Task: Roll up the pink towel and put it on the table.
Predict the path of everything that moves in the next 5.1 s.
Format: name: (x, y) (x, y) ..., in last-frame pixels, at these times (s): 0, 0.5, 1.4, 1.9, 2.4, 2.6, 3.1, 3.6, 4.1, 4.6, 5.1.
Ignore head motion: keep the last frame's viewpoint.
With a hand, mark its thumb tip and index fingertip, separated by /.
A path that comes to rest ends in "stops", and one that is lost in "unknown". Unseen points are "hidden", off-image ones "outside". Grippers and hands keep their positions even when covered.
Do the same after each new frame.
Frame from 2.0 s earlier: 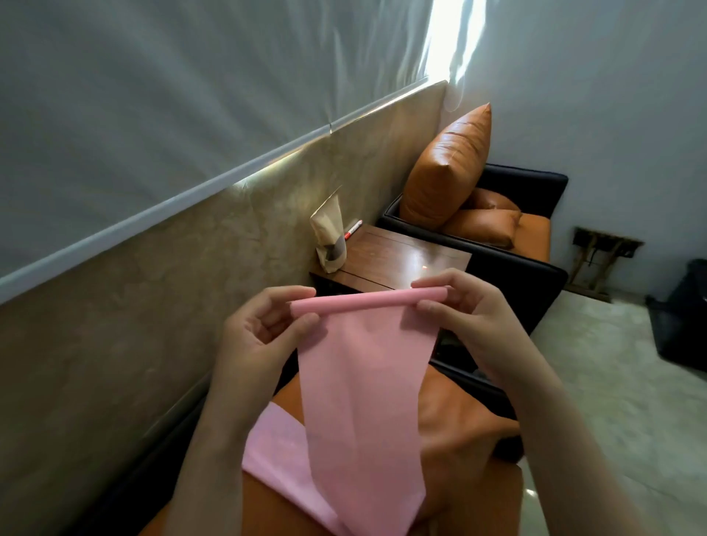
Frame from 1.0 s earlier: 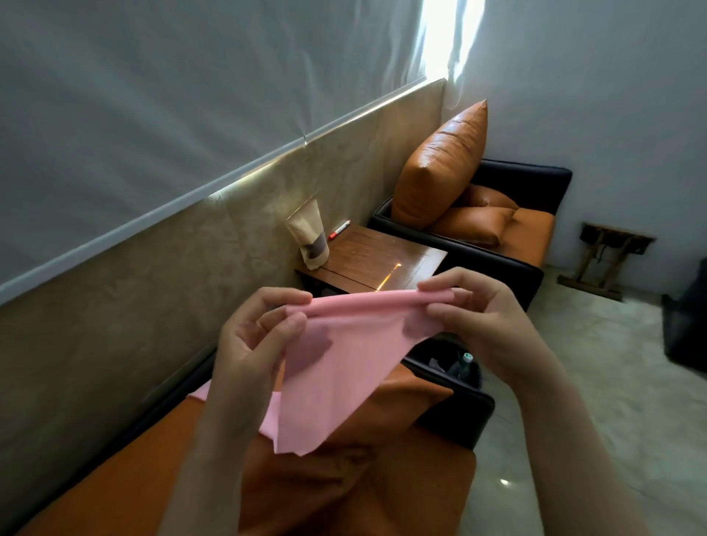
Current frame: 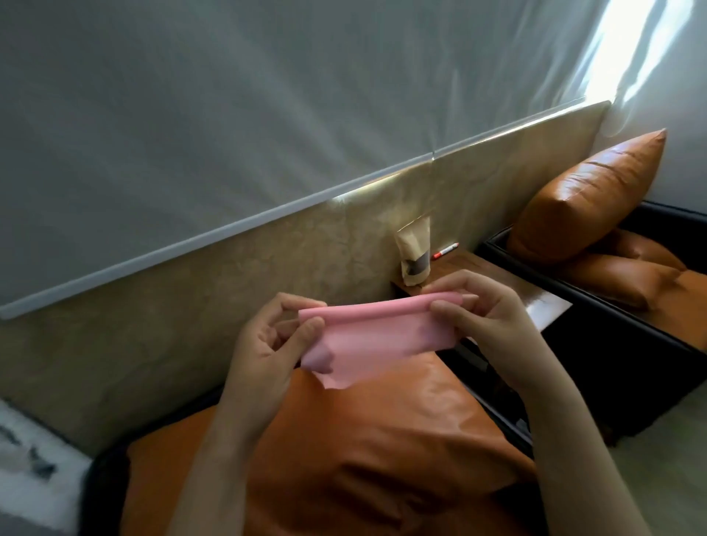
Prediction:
pink towel: (378, 334) (358, 356) (324, 393) (297, 341) (300, 334) (300, 332) (299, 332) (292, 331) (299, 331) (298, 335) (291, 331)
left hand: (321, 317)/(325, 311) (294, 333)/(301, 325) (257, 375)/(273, 359) (235, 333)/(248, 317) (249, 318)/(254, 304) (251, 328)/(246, 299) (241, 320)/(251, 306) (244, 323)/(244, 313) (250, 324)/(256, 298) (241, 320)/(256, 308) (238, 323)/(244, 319)
right hand: (431, 307)/(422, 297) (414, 325)/(402, 313) (394, 354)/(382, 335) (367, 309)/(355, 285) (363, 300)/(358, 292) (360, 312)/(349, 285) (360, 300)/(347, 289) (353, 310)/(345, 292) (362, 316)/(347, 292) (360, 299)/(343, 291) (358, 313)/(341, 295)

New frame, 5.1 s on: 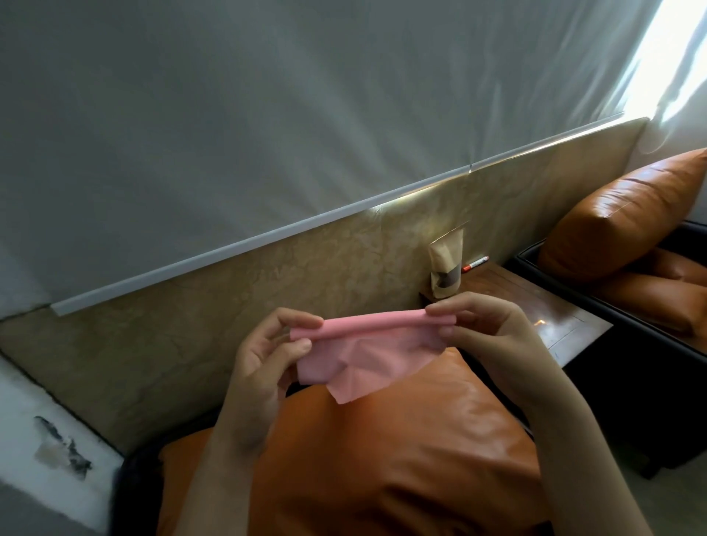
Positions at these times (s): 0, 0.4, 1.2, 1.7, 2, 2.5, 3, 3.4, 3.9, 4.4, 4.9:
pink towel: (371, 347) (370, 343) (369, 348) (367, 345) (365, 348) (365, 353) (359, 344) (357, 350) (366, 338) (354, 315) (398, 290)
left hand: (317, 336)/(325, 332) (324, 341)/(323, 312) (322, 341)/(325, 333) (319, 344)/(319, 317) (307, 327)/(318, 336) (306, 330)/(314, 334) (296, 341)/(306, 326) (312, 336)/(304, 336) (324, 342)/(324, 313) (294, 304)/(299, 275) (302, 215)/(328, 218)
right hand: (438, 332)/(425, 312) (430, 330)/(417, 303) (428, 330)/(421, 313) (425, 329)/(413, 308) (424, 313)/(414, 317) (428, 315)/(418, 313) (428, 327)/(417, 302) (423, 330)/(416, 317) (426, 332)/(420, 308) (429, 286)/(411, 261) (500, 198)/(486, 158)

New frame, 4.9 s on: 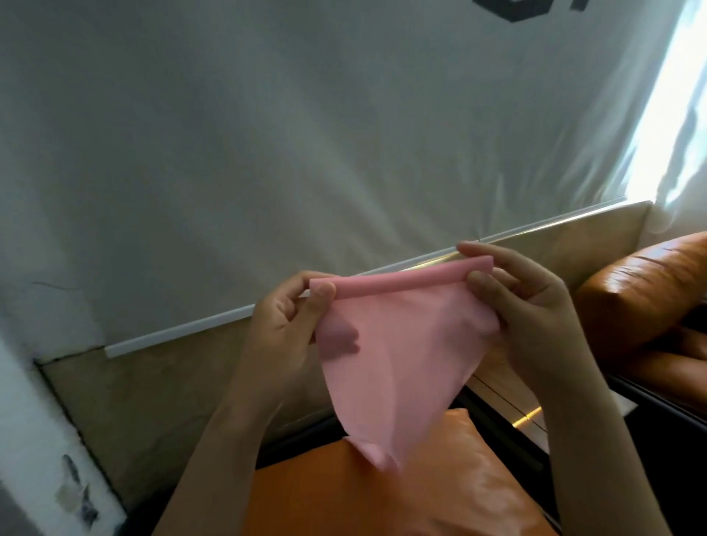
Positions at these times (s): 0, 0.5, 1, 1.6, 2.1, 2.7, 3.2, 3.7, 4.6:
pink towel: (398, 343) (370, 366) (379, 375) (387, 371) (391, 378) (383, 381) (386, 380) (382, 376) (380, 379)
left hand: (331, 284)/(349, 287) (317, 314)/(325, 311) (335, 342)/(340, 329) (340, 354)/(348, 342) (352, 360)/(356, 342) (343, 354)/(350, 347) (351, 362)/(349, 351) (345, 362)/(348, 353) (347, 369)/(339, 354)
right hand: (472, 279)/(460, 252) (436, 343)/(422, 314) (436, 364)/(428, 335) (447, 358)/(435, 338) (444, 366)/(437, 343) (437, 360)/(431, 347) (445, 366)/(436, 349) (429, 363)/(424, 346) (423, 363)/(425, 353)

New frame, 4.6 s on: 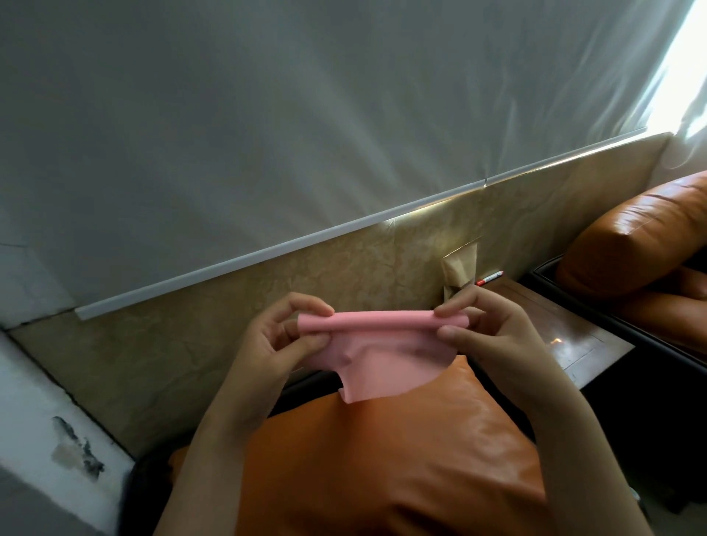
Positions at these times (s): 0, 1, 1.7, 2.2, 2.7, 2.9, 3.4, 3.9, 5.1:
left hand: (343, 336)/(333, 319) (330, 323)/(335, 321) (333, 336)/(336, 317) (334, 326)/(335, 312) (337, 326)/(331, 315) (338, 335)/(329, 295) (329, 321)/(338, 305) (326, 322)/(338, 307) (332, 306)/(330, 299)
right hand: (436, 328)/(437, 314) (433, 318)/(422, 313) (430, 341)/(419, 313) (437, 317)/(425, 303) (438, 322)/(431, 316) (438, 330)/(424, 286) (439, 309)/(425, 295) (442, 325)/(427, 288) (446, 304)/(448, 281)

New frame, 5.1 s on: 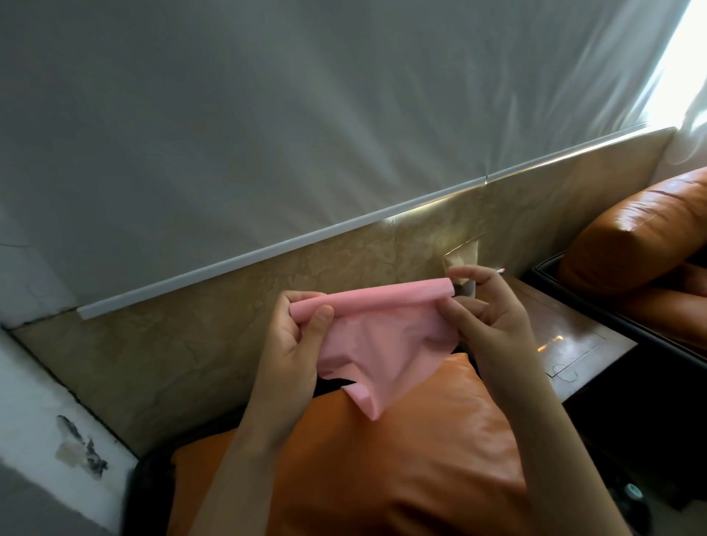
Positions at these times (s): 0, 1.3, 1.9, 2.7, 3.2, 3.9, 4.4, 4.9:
pink towel: (379, 334) (374, 344) (377, 342) (387, 343) (387, 337) (391, 350) (391, 349) (387, 344)
left hand: (329, 305)/(327, 297) (320, 336)/(318, 309) (320, 331)/(319, 299) (343, 326)/(333, 295) (337, 325)/(340, 307) (339, 331)/(337, 316) (339, 325)/(342, 303) (333, 324)/(339, 305)
right hand: (443, 302)/(446, 278) (448, 327)/(441, 309) (434, 320)/(420, 312) (438, 327)/(438, 311) (440, 321)/(435, 304) (456, 337)/(442, 313) (445, 325)/(432, 303) (445, 314)/(428, 300)

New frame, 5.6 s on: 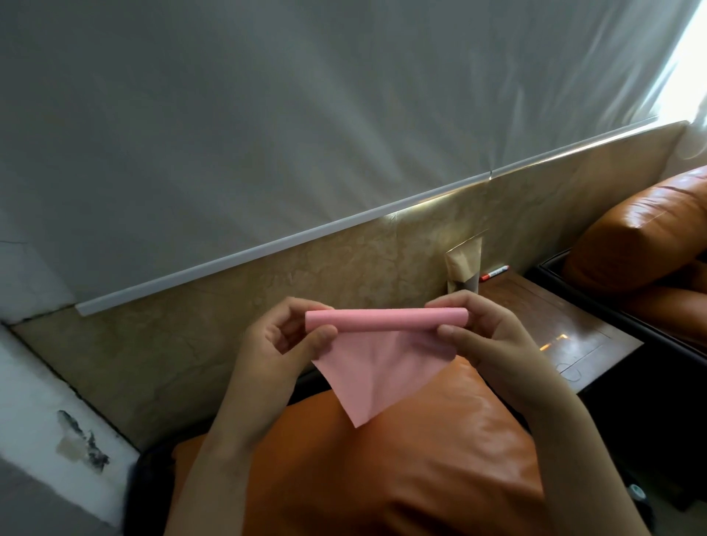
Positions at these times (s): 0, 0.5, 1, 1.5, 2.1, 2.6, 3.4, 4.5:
left hand: (335, 327)/(335, 312) (328, 319)/(326, 313) (334, 329)/(337, 320) (333, 313)/(344, 321) (332, 329)/(338, 315) (329, 333)/(329, 306) (336, 336)/(340, 337) (332, 334)/(336, 318)
right hand: (437, 332)/(424, 311) (433, 324)/(423, 309) (436, 322)/(431, 314) (436, 323)/(423, 315) (436, 325)/(432, 311) (425, 339)/(417, 307) (423, 342)/(438, 334) (431, 341)/(417, 316)

